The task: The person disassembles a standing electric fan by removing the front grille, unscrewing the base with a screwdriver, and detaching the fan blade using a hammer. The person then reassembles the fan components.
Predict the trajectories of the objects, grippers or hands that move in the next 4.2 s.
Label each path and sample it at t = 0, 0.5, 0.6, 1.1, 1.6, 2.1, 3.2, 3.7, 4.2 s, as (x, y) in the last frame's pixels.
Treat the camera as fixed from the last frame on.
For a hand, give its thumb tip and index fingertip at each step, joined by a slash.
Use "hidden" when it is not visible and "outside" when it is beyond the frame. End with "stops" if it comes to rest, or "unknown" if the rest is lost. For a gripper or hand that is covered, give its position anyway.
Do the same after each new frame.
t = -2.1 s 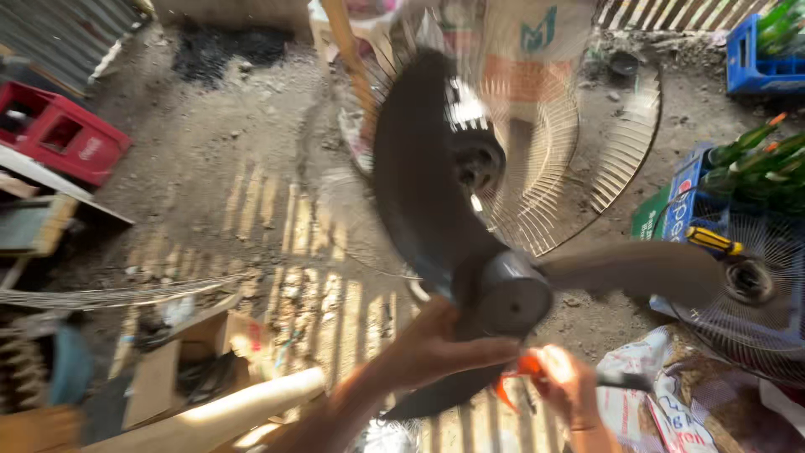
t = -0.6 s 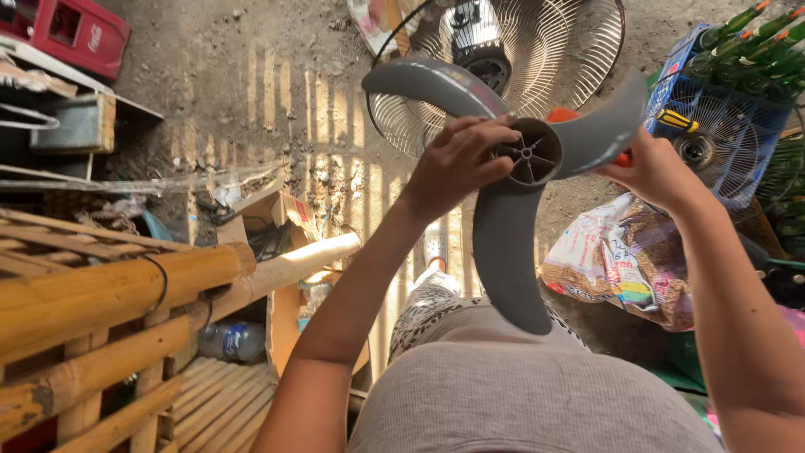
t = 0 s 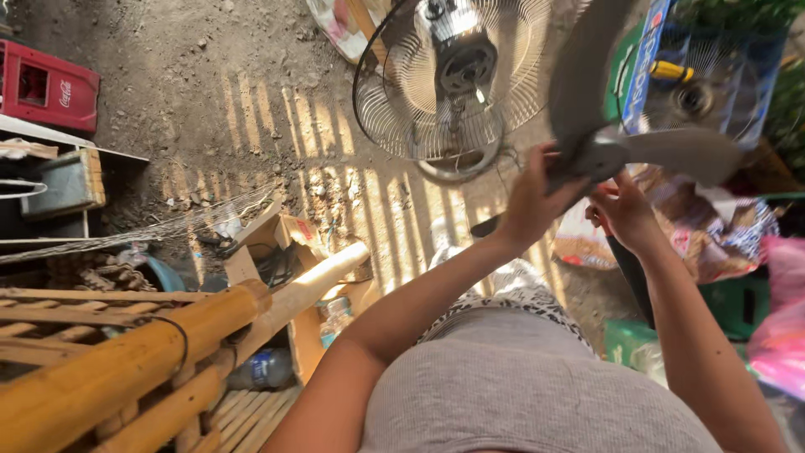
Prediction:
gray three-blade fan propeller: (600, 156) (656, 87) (682, 75) (681, 77) (672, 100) (688, 96) stops
orange claw hammer with black grip: (623, 252) (638, 214) (659, 203) (739, 146) (713, 137) (717, 127) (671, 109) stops
black wire rear fan grille: (455, 76) (455, 76) (455, 76) (455, 76) (455, 76) (455, 76) (455, 76) (474, 69) (479, 62)
left hand: (580, 177)/(555, 147) (633, 121)/(611, 117) (648, 113)/(623, 113) (653, 100)/(627, 102) (638, 120)/(620, 119) (632, 119)/(616, 116) (461, 120)/(453, 109) (445, 124)/(424, 122) (381, 104)/(397, 110)
right hand: (590, 190)/(591, 177) (604, 195)/(605, 187) (632, 185)/(637, 174) (696, 158)/(730, 144) (676, 151)/(687, 141) (669, 145)/(693, 138) (478, 81)/(472, 92) (476, 72)/(459, 85) (456, 79)/(453, 88)

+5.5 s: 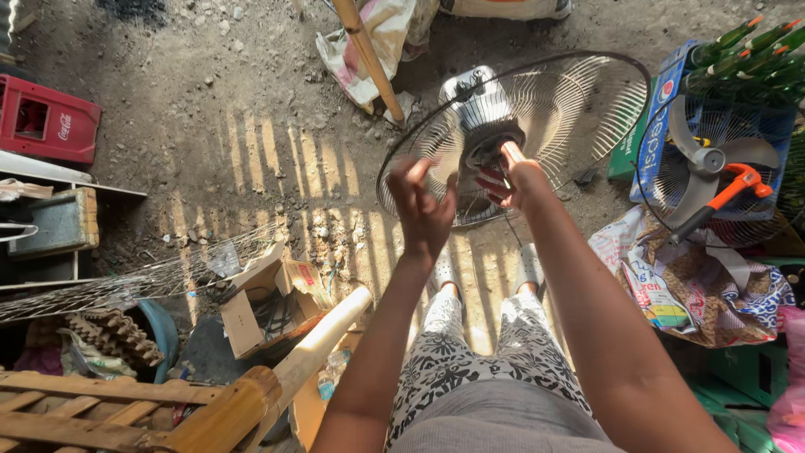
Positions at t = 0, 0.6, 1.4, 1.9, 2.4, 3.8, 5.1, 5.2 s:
black wire rear fan grille: (509, 138) (515, 143) (513, 141) (511, 145) (512, 144) (515, 147) (707, 246) (741, 256)
black plastic grille lock nut: (493, 154) (498, 158) (498, 150) (498, 156) (497, 156) (496, 163) (743, 258) (778, 269)
left hand: (452, 171)/(432, 160) (443, 93)/(446, 97) (432, 100)/(436, 103) (428, 107)/(436, 110) (432, 102)/(435, 104) (429, 105)/(435, 108) (571, 175)/(573, 171) (595, 183)/(595, 181)
right hand: (507, 153)/(504, 158) (492, 165)/(500, 159) (545, 160)/(552, 154) (533, 155)/(518, 158) (546, 159)/(517, 155) (514, 165)/(521, 166) (725, 244)/(736, 239) (760, 251)/(772, 246)

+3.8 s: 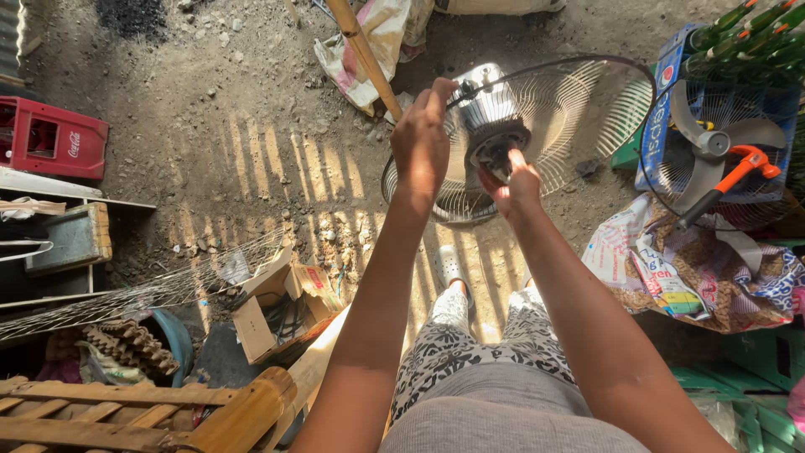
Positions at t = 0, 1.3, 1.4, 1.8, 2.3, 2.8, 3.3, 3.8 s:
black wire rear fan grille: (516, 138) (715, 226) (750, 234) outside (788, 154) (742, 146) (774, 148) (774, 148)
black plastic grille lock nut: (498, 156) (751, 236) (788, 246) outside (770, 200) (716, 172) hidden hidden
left hand: (429, 101)/(435, 103) (573, 162)/(575, 158) (598, 170)/(598, 168) (673, 199)/(667, 193) (633, 173)/(630, 164) (618, 171)/(612, 164) (636, 161)/(610, 151) (798, 155)/(775, 131)
right hand: (516, 157)/(523, 158) (732, 223)/(743, 218) (769, 229)/(781, 223) outside (751, 194)/(777, 192) (696, 173)/(742, 162) (719, 180)/(772, 176) outside

